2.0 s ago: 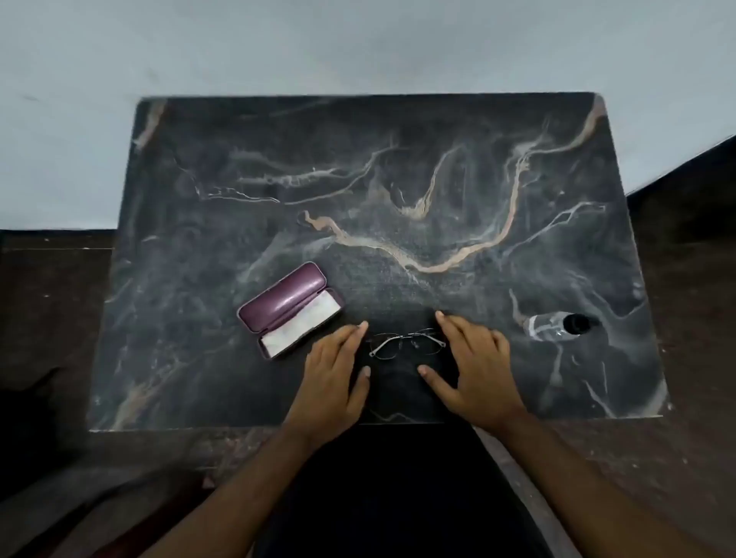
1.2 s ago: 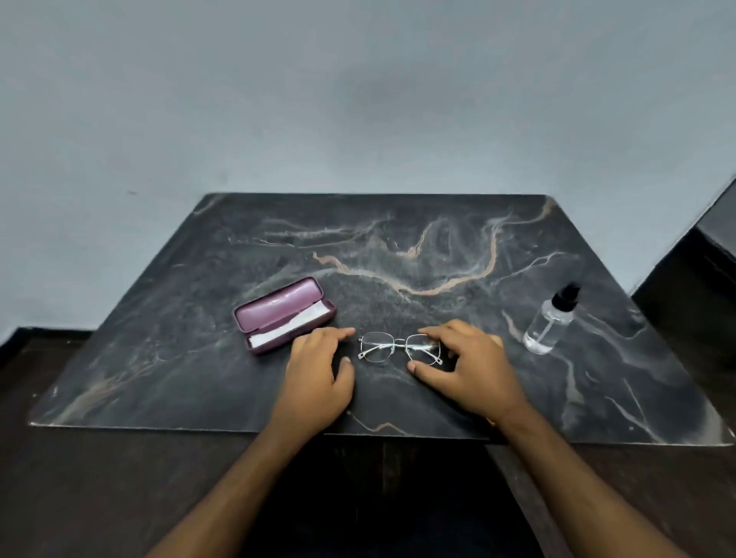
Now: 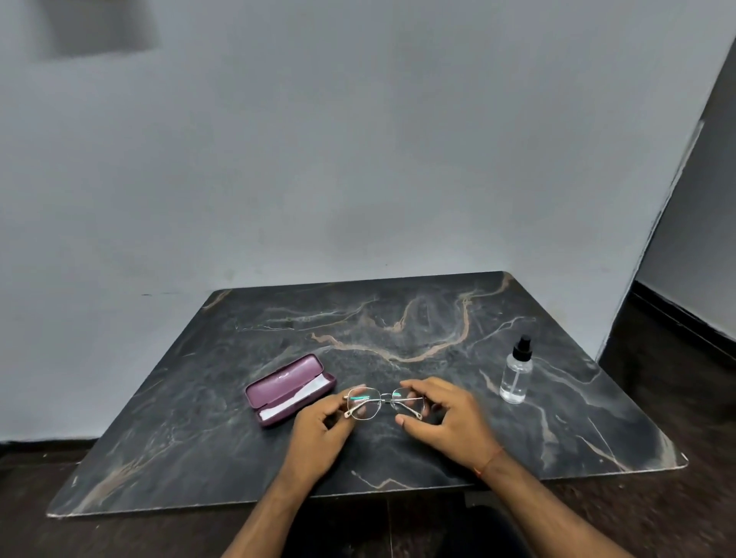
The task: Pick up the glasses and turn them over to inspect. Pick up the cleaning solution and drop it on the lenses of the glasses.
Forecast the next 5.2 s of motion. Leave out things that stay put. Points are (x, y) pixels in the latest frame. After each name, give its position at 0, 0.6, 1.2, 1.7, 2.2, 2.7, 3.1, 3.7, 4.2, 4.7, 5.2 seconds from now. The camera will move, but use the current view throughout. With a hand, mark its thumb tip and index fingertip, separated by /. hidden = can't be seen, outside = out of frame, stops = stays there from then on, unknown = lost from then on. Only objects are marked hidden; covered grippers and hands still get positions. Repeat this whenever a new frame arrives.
metal-framed glasses: (385, 403) (383, 403) (400, 386) (400, 385) (398, 391) (389, 382) (377, 372) stops
clear spray bottle with black cap: (517, 372) (517, 372) (517, 372) (517, 372) (517, 372) (517, 372) (516, 367) (421, 384) (413, 390) (381, 395) (367, 398)
left hand: (362, 408)/(366, 387) (352, 412)/(363, 393) (350, 389)/(358, 387) (349, 388)/(358, 389) (355, 395)/(365, 397) (352, 392)/(360, 403) (342, 382)/(352, 392) stops
right hand: (398, 417)/(399, 382) (398, 415)/(397, 377) (417, 399)/(422, 373) (417, 400)/(422, 367) (412, 400)/(418, 368) (471, 377)/(490, 349) (495, 365)/(535, 326) (408, 390)/(420, 345) (403, 396)/(407, 358) (371, 413)/(378, 365) (363, 414)/(365, 371)

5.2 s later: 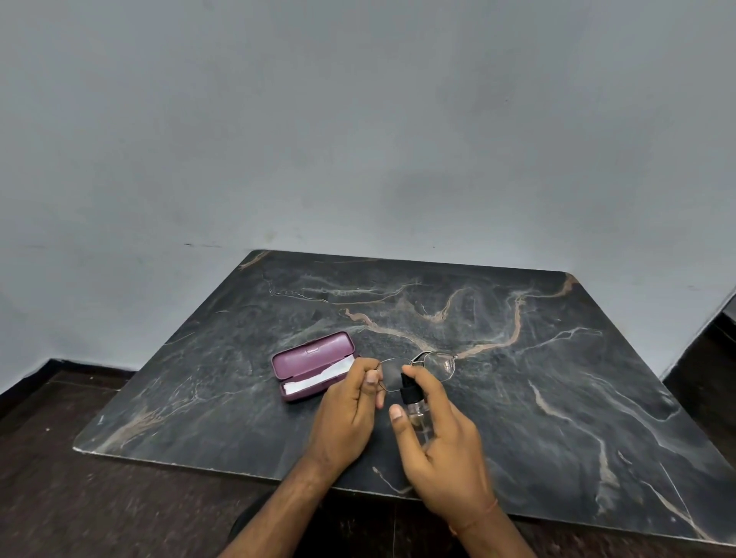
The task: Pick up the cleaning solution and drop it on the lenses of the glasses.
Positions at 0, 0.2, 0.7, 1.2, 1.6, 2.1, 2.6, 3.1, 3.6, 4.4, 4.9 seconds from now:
metal-framed glasses: (414, 368) (414, 368) (416, 367) (417, 367) (421, 348) (447, 394) (401, 408) (414, 385) (407, 365) stops
clear spray bottle with black cap: (416, 411) (418, 410) (510, 400) (550, 434) (550, 434) (550, 434) (550, 434) (550, 434) (550, 434) (550, 434) (471, 422)
left hand: (374, 367)/(382, 380) (374, 367)/(382, 382) (371, 368)/(381, 384) (373, 370)/(383, 383) (368, 354)/(382, 367) (381, 390)/(403, 388) (370, 400)/(397, 393) (382, 404)/(387, 397) (360, 354)/(367, 359) (369, 374)/(373, 374) (370, 374)/(372, 377)
right hand: (396, 412)/(405, 365) (398, 413)/(409, 362) (481, 385)/(511, 359) (469, 410)/(547, 360) (449, 397)/(438, 384) (424, 317)/(401, 330) (446, 289)/(435, 319) (465, 294)/(473, 337) (477, 302)/(471, 334) (495, 412)/(541, 357) (457, 421)/(468, 358)

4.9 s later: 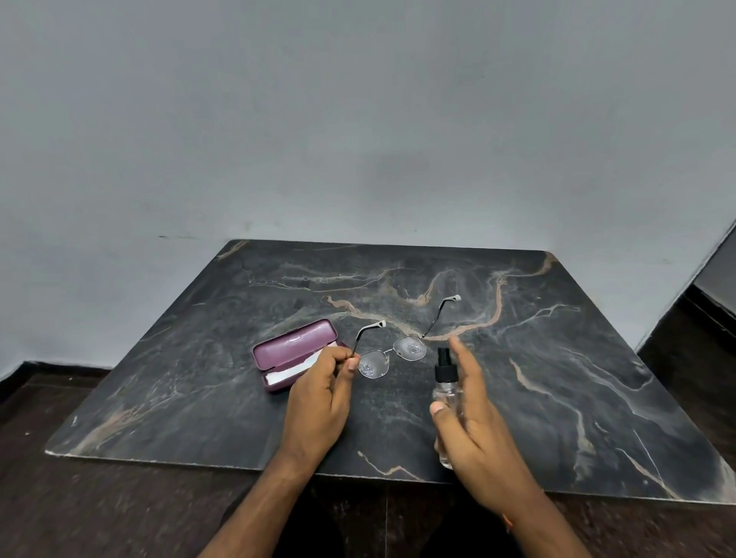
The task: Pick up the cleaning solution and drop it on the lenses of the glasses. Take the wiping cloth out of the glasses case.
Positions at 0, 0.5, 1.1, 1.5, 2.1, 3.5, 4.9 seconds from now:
metal-framed glasses: (391, 352) (396, 352) (394, 357) (394, 356) (400, 361) (418, 373) (406, 383)
clear spray bottle with black cap: (446, 403) (386, 391) (452, 376) (480, 372) (527, 369) stops
left hand: (352, 360)/(354, 363) (354, 363)/(358, 364) (354, 362)/(358, 365) (353, 361)/(357, 365) (355, 364)/(358, 365) (371, 378)/(378, 367) (282, 385)/(263, 350)
right hand: (439, 402)/(448, 339) (371, 389)/(371, 355) (435, 373)/(436, 338) (455, 366)/(475, 321) (520, 350)/(552, 337) (463, 393)/(460, 407) (313, 358)/(315, 358)

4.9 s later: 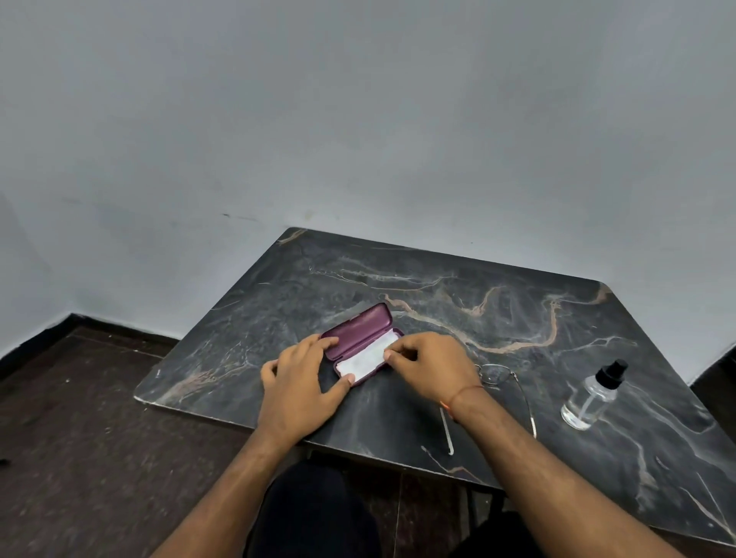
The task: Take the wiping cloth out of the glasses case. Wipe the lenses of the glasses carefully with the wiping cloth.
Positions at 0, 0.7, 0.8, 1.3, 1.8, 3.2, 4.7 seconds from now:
metal-framed glasses: (490, 382) (490, 382) (490, 382) (490, 382) (490, 382) (490, 382) (470, 374)
white wiping cloth: (367, 358) (355, 363) (354, 363) (393, 339) (483, 378) (526, 405) (511, 399)
left hand: (352, 371)/(335, 335) (354, 376)/(332, 330) (354, 374)/(332, 330) (349, 364)/(324, 328) (429, 368)/(425, 350) (525, 387)/(522, 377) (439, 379)/(446, 370)
right hand: (386, 351)/(385, 351) (372, 363)/(382, 356) (373, 362)/(378, 357) (413, 336)/(414, 342) (499, 375)/(501, 375) (521, 407)/(519, 375) (506, 386)/(505, 399)

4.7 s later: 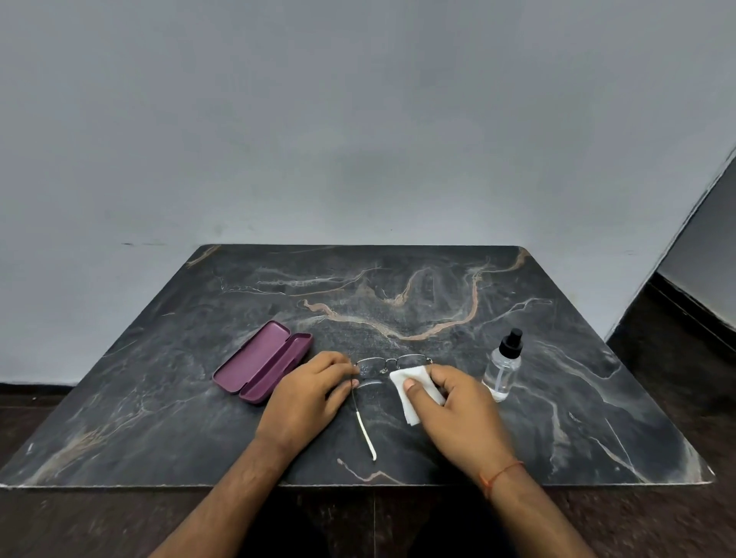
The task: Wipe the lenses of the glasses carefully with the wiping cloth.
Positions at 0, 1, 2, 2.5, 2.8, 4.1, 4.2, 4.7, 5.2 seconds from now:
white wiping cloth: (415, 391) (366, 377) (373, 376) (372, 377) (374, 378) (366, 366) (371, 361) (364, 375) (366, 377)
right hand: (410, 379)/(412, 392) (366, 383)/(366, 383) (373, 388)/(386, 395) (376, 389)/(382, 392) (378, 389)/(387, 395) (370, 377)/(363, 364) (372, 372)/(368, 363) (372, 390)/(369, 387) (375, 388)/(372, 387)

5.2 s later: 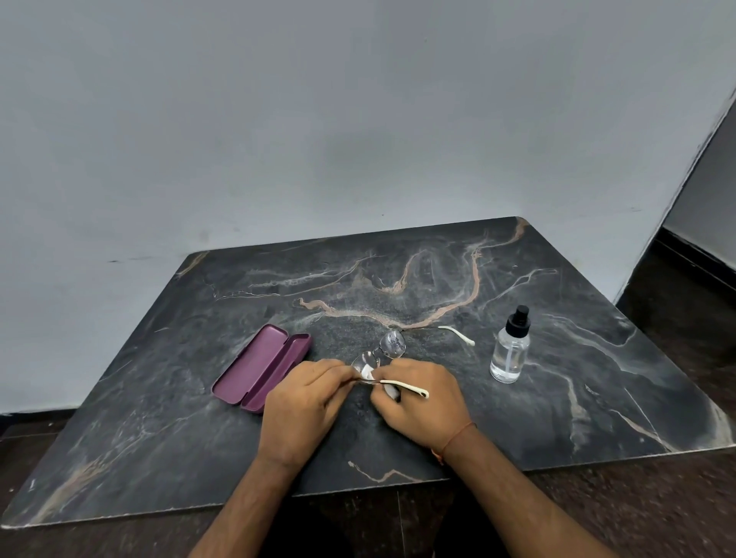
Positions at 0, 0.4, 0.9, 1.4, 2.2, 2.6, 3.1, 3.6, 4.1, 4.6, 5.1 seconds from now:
white wiping cloth: (369, 373) (364, 370) (369, 370) (366, 374) (408, 345) (395, 347) (385, 351) (397, 359) (392, 353) (385, 355) (396, 350)
left hand: (351, 381)/(352, 375) (348, 379)/(351, 373) (350, 380)/(351, 373) (348, 377)/(351, 373) (342, 370)/(349, 352) (345, 371)/(354, 357) stops
right hand: (380, 384)/(377, 382) (378, 382)/(367, 371) (380, 376)/(367, 364) (378, 381)/(366, 370) (409, 348)/(404, 344) (397, 352)/(396, 354) (391, 361)/(384, 356) (396, 360)/(404, 373) (398, 362)/(400, 369) (392, 364)/(386, 364) (400, 355)/(399, 361)

